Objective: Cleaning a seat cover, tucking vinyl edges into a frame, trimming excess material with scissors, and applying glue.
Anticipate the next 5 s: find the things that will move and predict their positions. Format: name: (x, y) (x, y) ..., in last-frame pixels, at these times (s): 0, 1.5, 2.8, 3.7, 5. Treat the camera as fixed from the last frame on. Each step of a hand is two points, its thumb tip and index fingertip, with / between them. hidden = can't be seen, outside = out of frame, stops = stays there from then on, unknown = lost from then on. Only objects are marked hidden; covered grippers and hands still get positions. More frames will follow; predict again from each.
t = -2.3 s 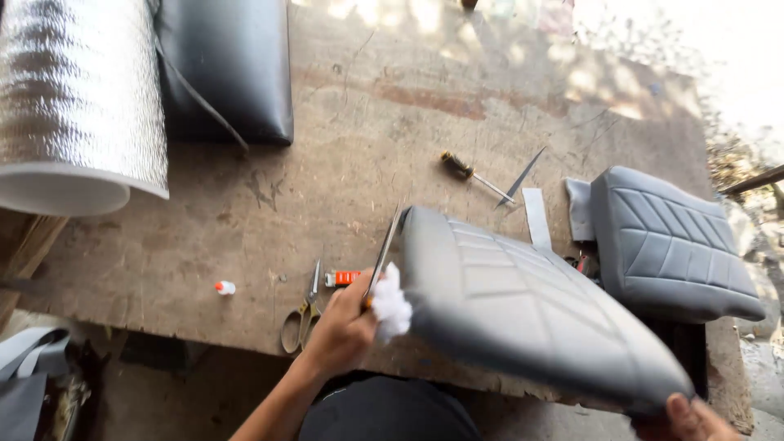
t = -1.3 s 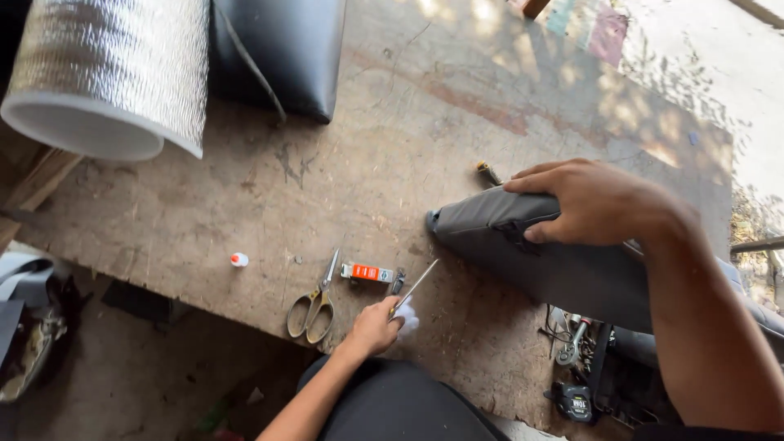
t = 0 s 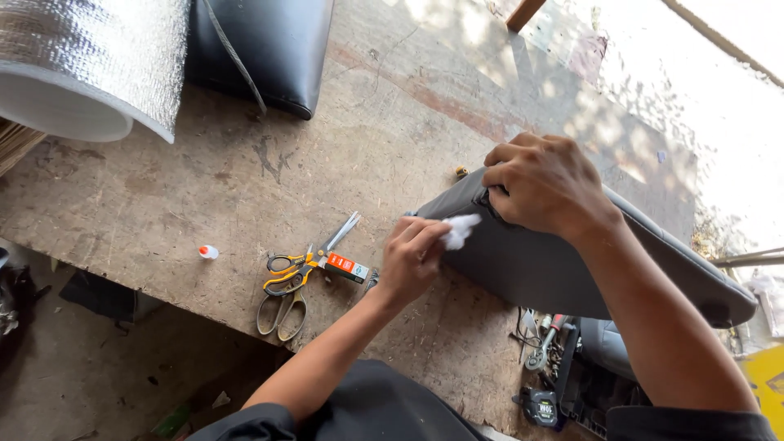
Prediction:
large gray vinyl seat cushion: (570, 263) (553, 267) (554, 267) (539, 264) (530, 260)
yellow and black scissors: (311, 261) (311, 261) (311, 261) (413, 254) (422, 278)
white stuffing wad: (458, 230) (481, 208) (470, 220) (468, 222) (465, 216)
left hand: (440, 240)/(451, 229) (479, 214)/(476, 200) (363, 234)/(349, 217) (417, 260)/(426, 243) (438, 266)/(449, 264)
right hand: (489, 189)/(490, 188) (488, 197)/(488, 196) (485, 203)/(483, 194) (483, 206)/(486, 197) (477, 210)/(479, 199)

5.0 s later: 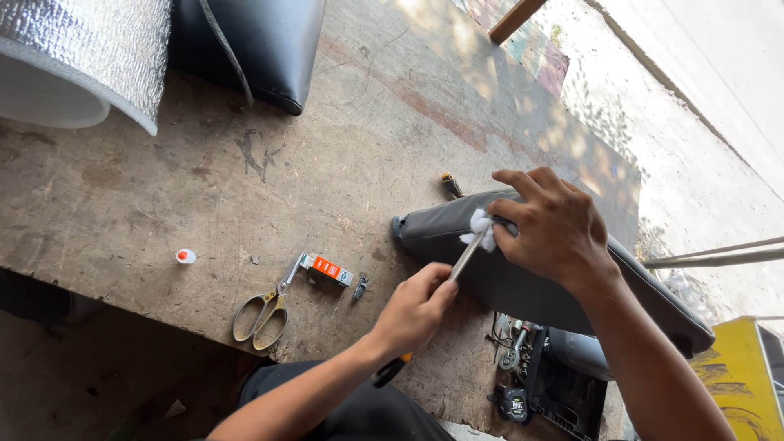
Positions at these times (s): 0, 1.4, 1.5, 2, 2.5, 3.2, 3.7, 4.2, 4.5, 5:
large gray vinyl seat cushion: (545, 277) (543, 285) (542, 285) (524, 285) (507, 268) (484, 289) (485, 305) (453, 321) (442, 319) (427, 316)
yellow and black scissors: (441, 292) (452, 292) (454, 289) (430, 318) (421, 309) (415, 342) (421, 367) (395, 378) (389, 376) (377, 389)
white stuffing wad: (480, 230) (472, 235) (472, 231) (480, 254) (471, 261) (443, 287) (430, 294) (412, 317) (405, 323) (394, 329)
left hand: (452, 278)/(458, 276) (474, 253)/(481, 257) (475, 247)/(480, 250) (438, 316)/(445, 299) (432, 319)/(443, 292) (440, 292)/(439, 280) (432, 328)/(436, 314) (407, 324)/(407, 320) (405, 326)/(405, 315) (393, 353)/(402, 350)
right hand: (494, 226)/(496, 215) (499, 228)/(492, 230) (498, 232)/(494, 229) (513, 279)/(488, 224) (495, 270)/(477, 236) (466, 305)/(450, 283) (464, 314)/(450, 287) (438, 360)/(419, 320) (440, 383)/(420, 327) (414, 282)/(395, 287)

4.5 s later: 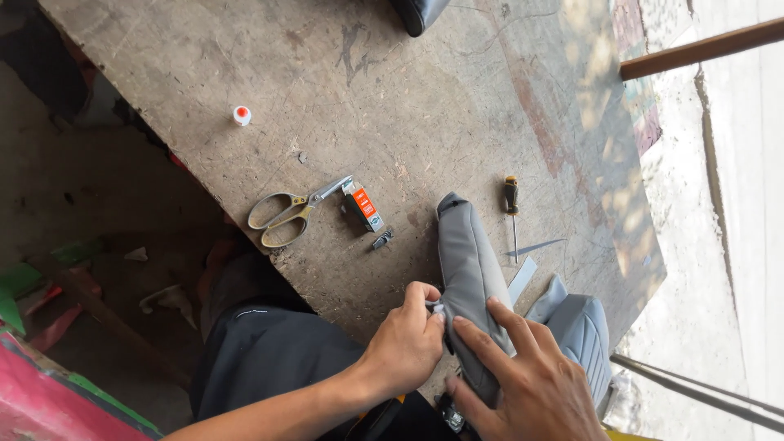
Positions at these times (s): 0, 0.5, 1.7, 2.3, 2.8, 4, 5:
large gray vinyl seat cushion: (484, 326) (471, 315) (468, 320) (467, 325) (464, 327) (455, 330) (470, 320)
yellow and black scissors: (410, 355) (386, 364) (403, 375) (406, 377) (408, 367) (378, 389) (338, 338)
white stuffing wad: (436, 307) (417, 302) (418, 309) (416, 313) hidden (405, 322) (422, 312)
left hand: (438, 312)/(436, 299) (411, 331)/(414, 330) (416, 350)/(425, 326) (419, 338)/(420, 328) (420, 345)/(420, 324) (391, 375)/(397, 381) (349, 334)/(349, 330)
right hand: (450, 385)/(456, 322) (482, 277)/(442, 268) (478, 286)/(443, 277) (475, 291)/(448, 287) (467, 295)/(438, 292) (468, 299)/(431, 279) (491, 330)/(454, 323)

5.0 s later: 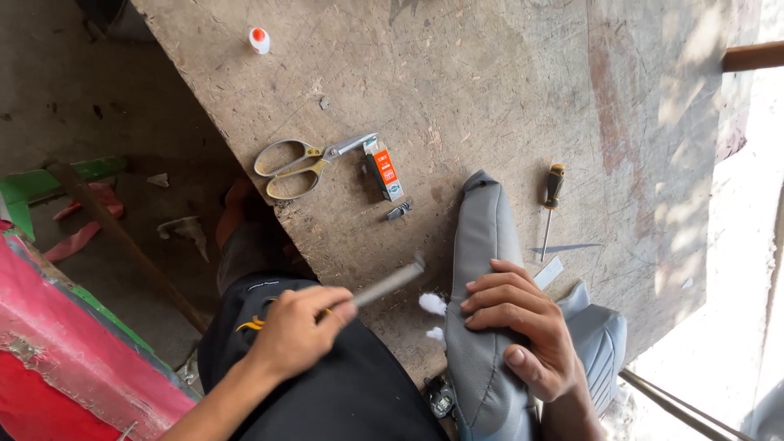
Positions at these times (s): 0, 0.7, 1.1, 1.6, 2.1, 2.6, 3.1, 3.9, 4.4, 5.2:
large gray vinyl seat cushion: (489, 333) (629, 363) (677, 354) (686, 351) (682, 351) (683, 345) (686, 349) (678, 347) (672, 343) (697, 354)
yellow and black scissors: (337, 310) (431, 276) (479, 265) (524, 258) (507, 276) (530, 279) (537, 281) (539, 279) (563, 307) (507, 319)
white stuffing wad: (432, 311) (432, 311) (674, 263) (727, 264) (689, 268) (714, 281) (713, 279) (729, 279) hidden hidden
left hand: (349, 309)/(350, 302) (452, 280)/(449, 276) (508, 271)/(503, 270) (561, 267)/(557, 264) (526, 276)/(523, 278) (552, 278)/(550, 281) (564, 279)/(558, 287) (568, 279)/(563, 286) (618, 284)/(601, 310) (511, 334)/(522, 340)
right hand: (514, 356)/(468, 328) (670, 361)/(684, 282) (678, 287)/(740, 262) (692, 286)/(733, 258) (677, 275)/(740, 258) (691, 273)/(751, 259) (660, 277)/(752, 253) (670, 279)/(731, 260) (670, 284)/(710, 265) (690, 274)/(748, 266)

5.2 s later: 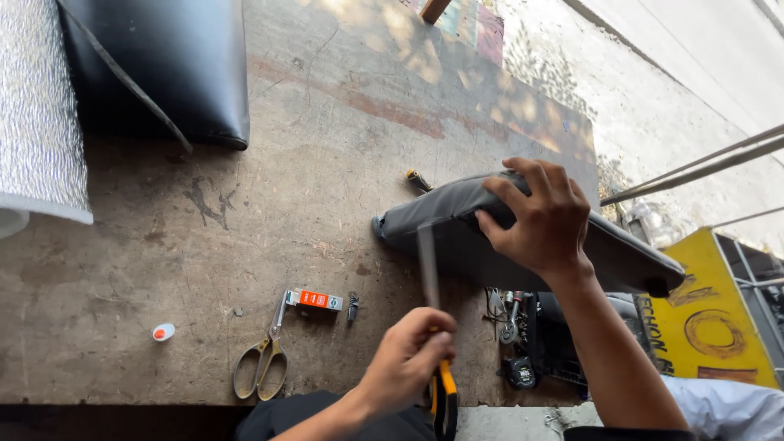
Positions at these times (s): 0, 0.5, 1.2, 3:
large gray vinyl seat cushion: (524, 243) (551, 235) (584, 250) (448, 239)
yellow and black scissors: (435, 331) (359, 382) (464, 298) (445, 284)
left hand: (445, 336)/(454, 332) (381, 397)/(369, 373) (467, 283)/(484, 268) (449, 282)/(449, 285)
right hand: (480, 208)/(489, 183) (497, 190)/(512, 136) (479, 195)/(500, 200) (441, 212)/(413, 232)

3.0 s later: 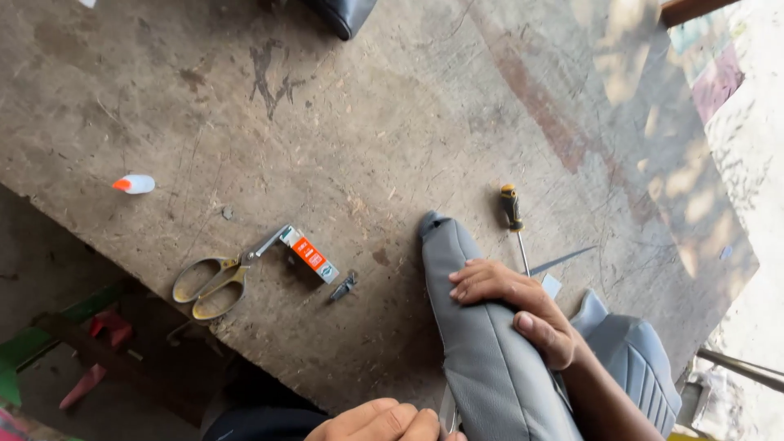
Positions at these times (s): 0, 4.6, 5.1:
large gray vinyl seat cushion: (500, 361) (494, 347) (513, 352)

